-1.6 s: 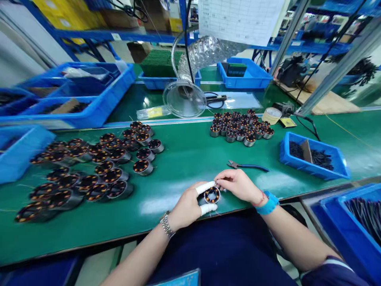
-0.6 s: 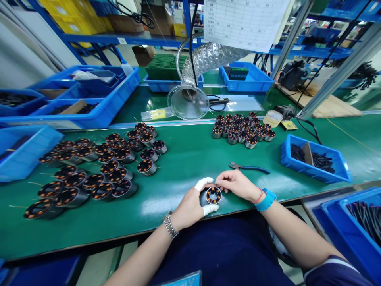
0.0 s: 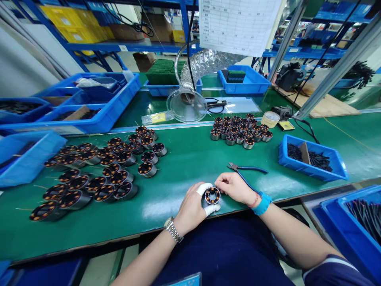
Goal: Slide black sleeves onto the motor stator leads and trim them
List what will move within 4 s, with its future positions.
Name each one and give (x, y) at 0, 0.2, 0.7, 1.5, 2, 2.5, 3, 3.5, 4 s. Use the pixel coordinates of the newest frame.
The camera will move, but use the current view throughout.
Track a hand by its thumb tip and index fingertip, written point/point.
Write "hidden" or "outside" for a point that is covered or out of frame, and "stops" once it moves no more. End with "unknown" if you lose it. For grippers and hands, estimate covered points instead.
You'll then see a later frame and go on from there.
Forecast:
left hand: (218, 207)/(213, 186) (213, 215)/(216, 192) (215, 214)/(216, 191) (214, 206)/(214, 187) (200, 196)/(200, 193) (202, 178)/(200, 178) (201, 198)/(202, 195) (203, 192)/(202, 192) (190, 179)/(188, 179)
right hand: (216, 183)/(216, 189) (221, 194)/(214, 190) (218, 191)/(221, 198) (218, 198)/(208, 194) (211, 206)/(207, 182) (206, 202)/(207, 186) (205, 202)/(208, 188) (202, 201)/(210, 191) (202, 200)/(211, 190)

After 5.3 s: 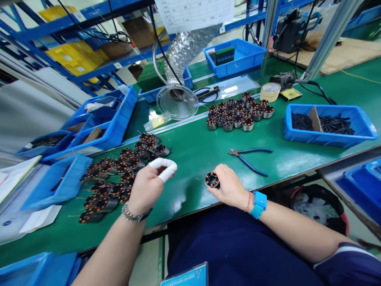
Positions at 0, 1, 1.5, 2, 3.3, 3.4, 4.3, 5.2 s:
motor stator with copper windings: (212, 180) (216, 178) (219, 178) stops
blue-handled cutting pliers: (241, 154) (241, 154) (241, 154) (239, 154) (234, 164) (235, 160) (226, 168) (228, 166)
left hand: (180, 169)/(179, 169) (215, 184)/(212, 170) (212, 185)/(214, 172) (214, 185)/(211, 170) (218, 168)/(217, 167) (216, 171)/(214, 164) (209, 170)/(208, 169) (203, 176)/(202, 174)
right hand: (210, 188)/(214, 180) (215, 172)/(212, 173) (212, 163)/(213, 168) (242, 167)/(246, 146) (238, 173)/(233, 158) (239, 170)/(235, 156) (229, 176)/(224, 162) (230, 176)/(225, 160)

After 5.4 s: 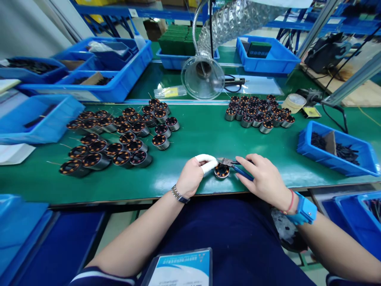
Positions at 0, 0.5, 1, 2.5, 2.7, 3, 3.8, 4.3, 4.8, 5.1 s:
motor stator with copper windings: (221, 171) (222, 171) (221, 171) (279, 127) stops
motor stator with copper windings: (160, 141) (160, 141) (160, 141) (160, 141) (163, 139) (173, 143) (220, 175) stops
blue-handled cutting pliers: (235, 165) (233, 165) (247, 158) stops
small black sleeve: hidden hidden hidden hidden hidden hidden (247, 158) (229, 163) stops
left hand: (219, 162)/(218, 162) (219, 163)/(218, 162) (222, 183)/(220, 161) (165, 141)/(158, 133) (170, 141)/(164, 134) (174, 148)/(177, 146) (225, 185)/(228, 165) stops
right hand: (238, 175)/(236, 160) (237, 175)/(234, 161) (250, 166)/(251, 153) (323, 139)/(321, 140) (312, 142)/(312, 142) (311, 141)/(310, 141) (253, 152)/(250, 154) (234, 156)/(232, 158) stops

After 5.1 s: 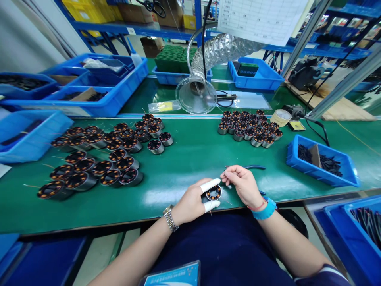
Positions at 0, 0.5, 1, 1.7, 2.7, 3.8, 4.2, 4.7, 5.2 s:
motor stator with copper windings: (213, 192) (213, 192) (213, 192) (213, 193) (213, 192) (213, 192) (210, 203) (212, 196) (210, 192)
small black sleeve: (222, 179) (222, 179) (221, 179) (222, 182) (221, 183) (220, 183) (222, 191) hidden hidden
left hand: (218, 203)/(223, 182) (219, 203)/(223, 182) (218, 203)/(223, 182) (218, 203)/(222, 182) (218, 203)/(223, 181) (219, 204)/(216, 178) (210, 210)/(218, 192) (215, 206)/(217, 188) (216, 202)/(219, 186)
right hand: (226, 172)/(225, 175) (225, 173)/(224, 175) (225, 173)/(224, 175) (222, 180)/(222, 180) (224, 180)/(222, 180) (220, 181)/(221, 186) (230, 196)/(223, 192) (224, 189)/(226, 195) (221, 195)/(214, 196)

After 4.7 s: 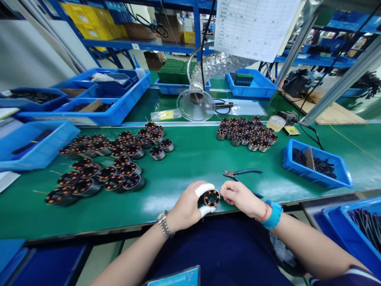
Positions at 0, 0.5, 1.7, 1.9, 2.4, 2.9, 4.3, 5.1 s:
motor stator with copper windings: (211, 199) (209, 195) (214, 191) stops
left hand: (214, 208)/(215, 191) (215, 205)/(217, 189) (183, 169)/(184, 167) (204, 199)/(204, 195) (207, 187)/(205, 187) (201, 182)/(199, 187) (207, 190)/(205, 189) (220, 194)/(218, 176)
right hand: (222, 192)/(224, 197) (219, 198)/(213, 199) (208, 199)/(214, 187) (207, 198)/(215, 188) (208, 199)/(215, 191) (208, 198)/(215, 190) (209, 199)/(215, 192) (238, 185)/(242, 169)

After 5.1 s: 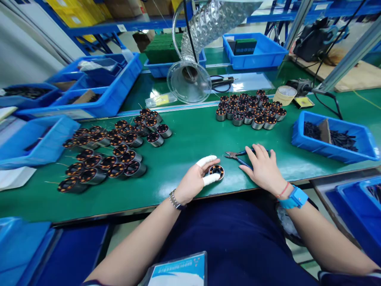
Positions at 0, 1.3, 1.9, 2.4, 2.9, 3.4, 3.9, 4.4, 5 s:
motor stator with copper windings: (216, 172) (217, 173) (215, 173) (215, 173) (216, 173) (216, 173) (215, 174) (216, 172) (209, 132)
blue-handled cutting pliers: (239, 157) (238, 163) (234, 162) (232, 162) (232, 163) (241, 158) (226, 167) (227, 166) (254, 150)
left hand: (221, 175)/(219, 158) (226, 160)/(224, 162) (217, 161)/(217, 161) (218, 162)/(217, 162) (218, 162)/(217, 162) (209, 170)/(206, 164) (211, 168)/(210, 167) (210, 167)/(209, 165) (210, 138)/(209, 135)
right hand: (241, 166)/(245, 149) (242, 173)/(243, 161) (238, 174)/(240, 158) (235, 173)/(238, 159) (236, 173)/(239, 161) (243, 169)/(245, 155) (230, 177)/(231, 164) (229, 177)/(231, 164) (256, 158)/(261, 146)

